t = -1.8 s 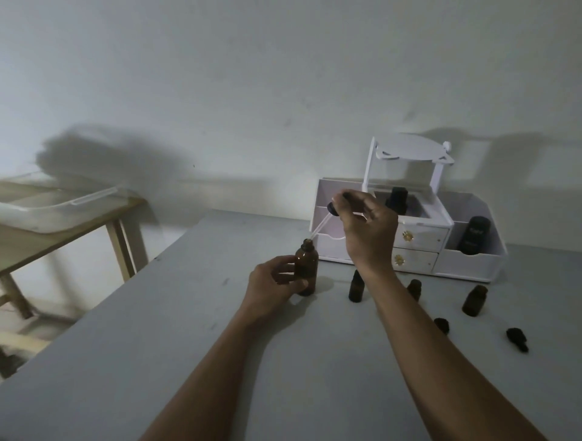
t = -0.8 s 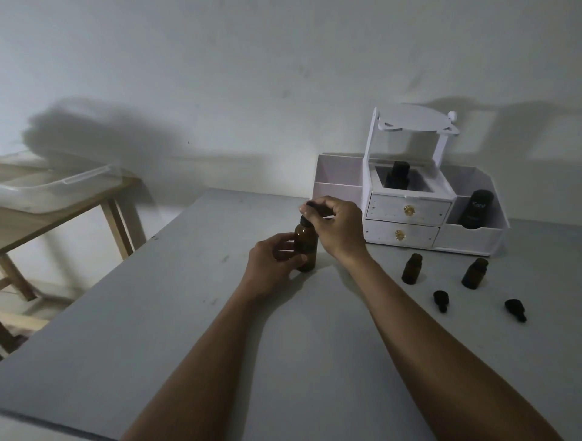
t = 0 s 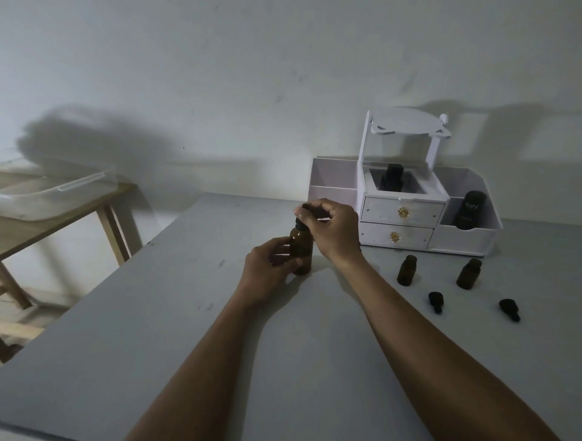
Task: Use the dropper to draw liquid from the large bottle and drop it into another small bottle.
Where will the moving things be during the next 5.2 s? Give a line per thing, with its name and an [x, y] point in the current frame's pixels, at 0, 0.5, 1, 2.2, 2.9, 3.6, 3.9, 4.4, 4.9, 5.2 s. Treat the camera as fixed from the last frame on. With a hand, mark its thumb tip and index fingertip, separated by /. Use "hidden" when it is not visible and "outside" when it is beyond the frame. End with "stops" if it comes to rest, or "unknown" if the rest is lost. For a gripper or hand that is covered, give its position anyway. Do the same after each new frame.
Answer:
large glass dropper with black cap: [302, 221] [328, 168] [434, 203] [439, 223] [439, 224] [438, 219] [380, 205] [334, 182] [313, 188] [303, 215]
left hand: [298, 262]/[292, 238] [299, 267]/[286, 249] [403, 300]/[394, 279] [409, 276]/[404, 256] [406, 276]/[404, 257] [392, 300]/[389, 282] [315, 278]/[312, 267] [299, 260]/[295, 236] stops
right hand: [299, 208]/[302, 207] [327, 152]/[330, 157] [436, 186]/[438, 184] [441, 206]/[442, 204] [439, 205]/[441, 206] [445, 202]/[447, 199] [384, 188]/[386, 182] [339, 164]/[339, 163] [312, 173]/[313, 172] [297, 200]/[299, 201]

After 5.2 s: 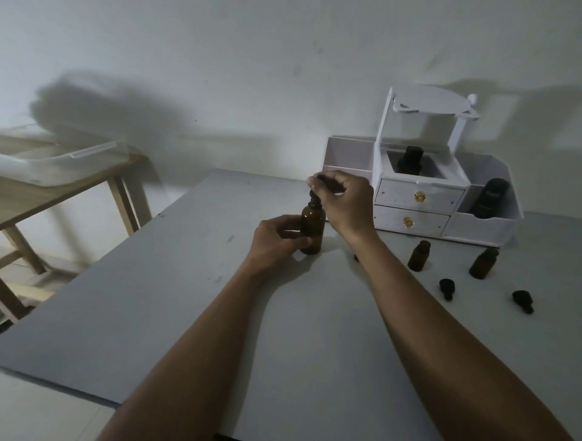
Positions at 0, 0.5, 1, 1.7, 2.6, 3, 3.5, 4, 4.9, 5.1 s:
large glass dropper with black cap: [316, 193] [314, 200] [313, 200] [331, 152] [476, 193] [469, 198] [458, 205] [453, 209] [483, 196] [472, 196]
left hand: [309, 241]/[307, 218] [310, 240]/[308, 218] [310, 240]/[307, 219] [303, 237]/[295, 216] [427, 270]/[413, 244] [426, 260]/[409, 235] [420, 261]/[418, 241] [422, 260]/[419, 240] [413, 271]/[409, 250] [378, 278]/[379, 265]
right hand: [311, 176]/[313, 178] [310, 184]/[312, 190] [310, 183]/[311, 188] [331, 135]/[332, 137] [487, 174]/[481, 179] [477, 180]/[473, 182] [464, 186]/[461, 189] [458, 188]/[456, 190] [497, 175]/[490, 181] [487, 175]/[481, 181]

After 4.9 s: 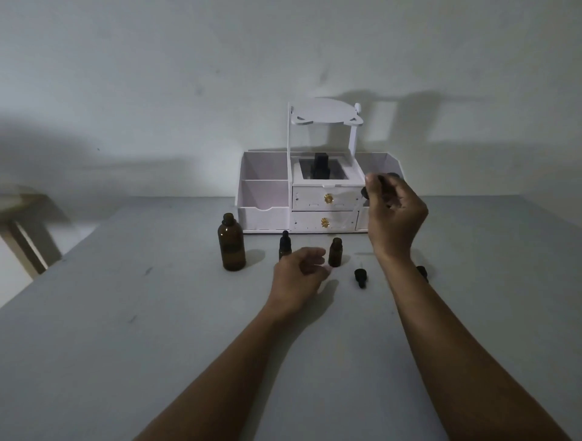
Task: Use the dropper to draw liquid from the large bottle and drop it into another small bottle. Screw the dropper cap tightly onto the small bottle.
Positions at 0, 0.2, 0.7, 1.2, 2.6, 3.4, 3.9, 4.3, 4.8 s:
large glass dropper with black cap: [367, 192] [359, 194] [283, 167] [249, 170] [228, 216] stops
small black dropper cap: [361, 275] [361, 275] [361, 275] [361, 275] [361, 275] [362, 274] [368, 226] [362, 219] [344, 229]
left hand: [328, 268]/[323, 249] [295, 282]/[296, 269] [216, 259]/[204, 241] [233, 258]/[223, 233] [223, 258]/[211, 238] [348, 272]/[336, 251] [344, 260]/[327, 237] [342, 258]/[331, 240] [337, 255]/[334, 240]
right hand: [372, 174]/[371, 179] [363, 175]/[362, 180] [286, 149]/[289, 145] [248, 153]/[251, 150] [250, 197]/[259, 187] [344, 275]/[359, 264] [357, 230]/[366, 221] [356, 222]/[363, 209] [339, 233]/[342, 218]

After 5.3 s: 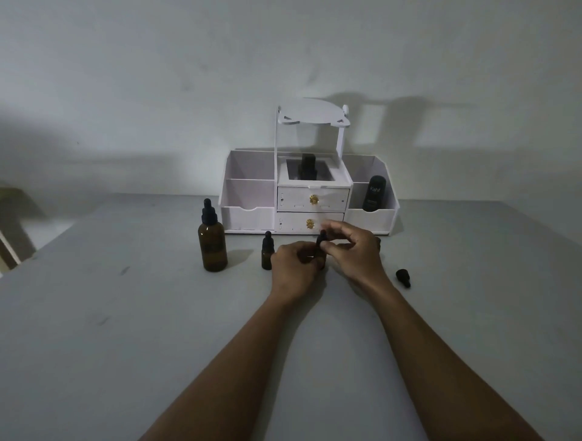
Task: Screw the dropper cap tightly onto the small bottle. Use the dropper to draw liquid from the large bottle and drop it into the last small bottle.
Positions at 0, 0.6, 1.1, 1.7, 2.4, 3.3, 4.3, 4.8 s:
large glass dropper with black cap: [209, 216] [209, 216] [209, 216] [209, 216] [209, 216] [208, 217] [210, 216] [205, 178]
left hand: [319, 257]/[320, 244] [321, 257]/[321, 243] [320, 258]/[319, 243] [321, 259]/[321, 243] [314, 273]/[307, 255] [213, 256]/[206, 227] [211, 256]/[204, 230] [209, 257]/[195, 228]
right hand: [323, 241]/[322, 221] [318, 237]/[324, 228] [324, 238]/[323, 224] [322, 241]/[322, 229] [330, 229]/[335, 215] [200, 203]/[210, 192] [203, 202]/[204, 204] [195, 164]/[198, 166]

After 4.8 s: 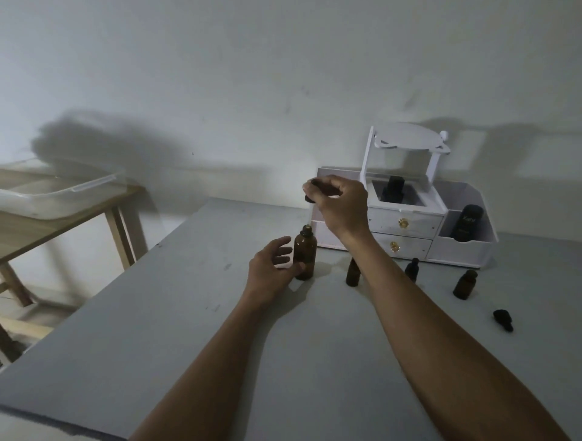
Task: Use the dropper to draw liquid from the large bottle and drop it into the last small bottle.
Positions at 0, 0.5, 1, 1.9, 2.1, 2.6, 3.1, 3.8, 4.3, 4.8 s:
large glass dropper with black cap: [312, 195] [420, 173] [514, 216] [508, 234] [506, 235] [502, 237] [516, 231] [399, 203] [340, 190] [315, 200]
left hand: [302, 267]/[291, 239] [346, 297]/[341, 285] [479, 310]/[459, 281] [475, 289]/[461, 267] [473, 290]/[467, 269] [472, 289]/[467, 270] [470, 290]/[452, 267] [295, 264]/[292, 250] [307, 267]/[299, 239] [306, 267]/[301, 244]
right hand: [308, 184]/[309, 185] [423, 157]/[423, 154] [519, 202]/[520, 199] [509, 221]/[508, 221] [507, 222]/[506, 224] [504, 223]/[503, 230] [525, 217]/[523, 218] [404, 191]/[406, 188] [342, 176]/[344, 174] [312, 190]/[315, 185]

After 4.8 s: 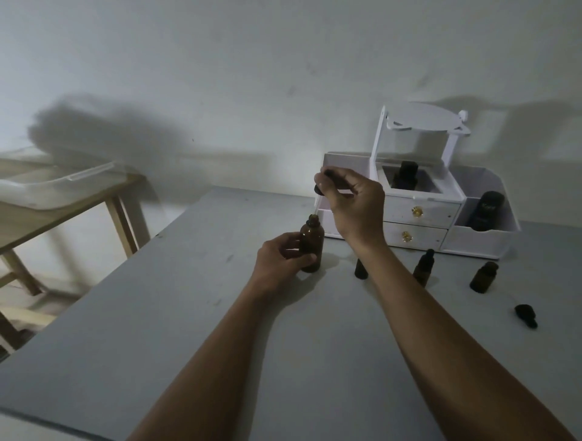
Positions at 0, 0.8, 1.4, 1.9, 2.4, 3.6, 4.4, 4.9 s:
large glass dropper with black cap: [322, 187] [312, 219] [312, 219] [318, 190] [421, 159] [538, 225] [531, 233] [568, 221]
left hand: [312, 259]/[307, 235] [309, 260]/[306, 234] [308, 261]/[306, 235] [310, 262]/[303, 233] [332, 279]/[327, 268] [504, 284]/[478, 256] [487, 283]/[484, 262] [498, 292]/[482, 267]
right hand: [319, 175]/[322, 171] [309, 204]/[310, 207] [310, 204]/[310, 207] [314, 176]/[318, 178] [422, 140]/[423, 144] [542, 209]/[539, 209] [534, 214]/[531, 218] [581, 203]/[580, 202]

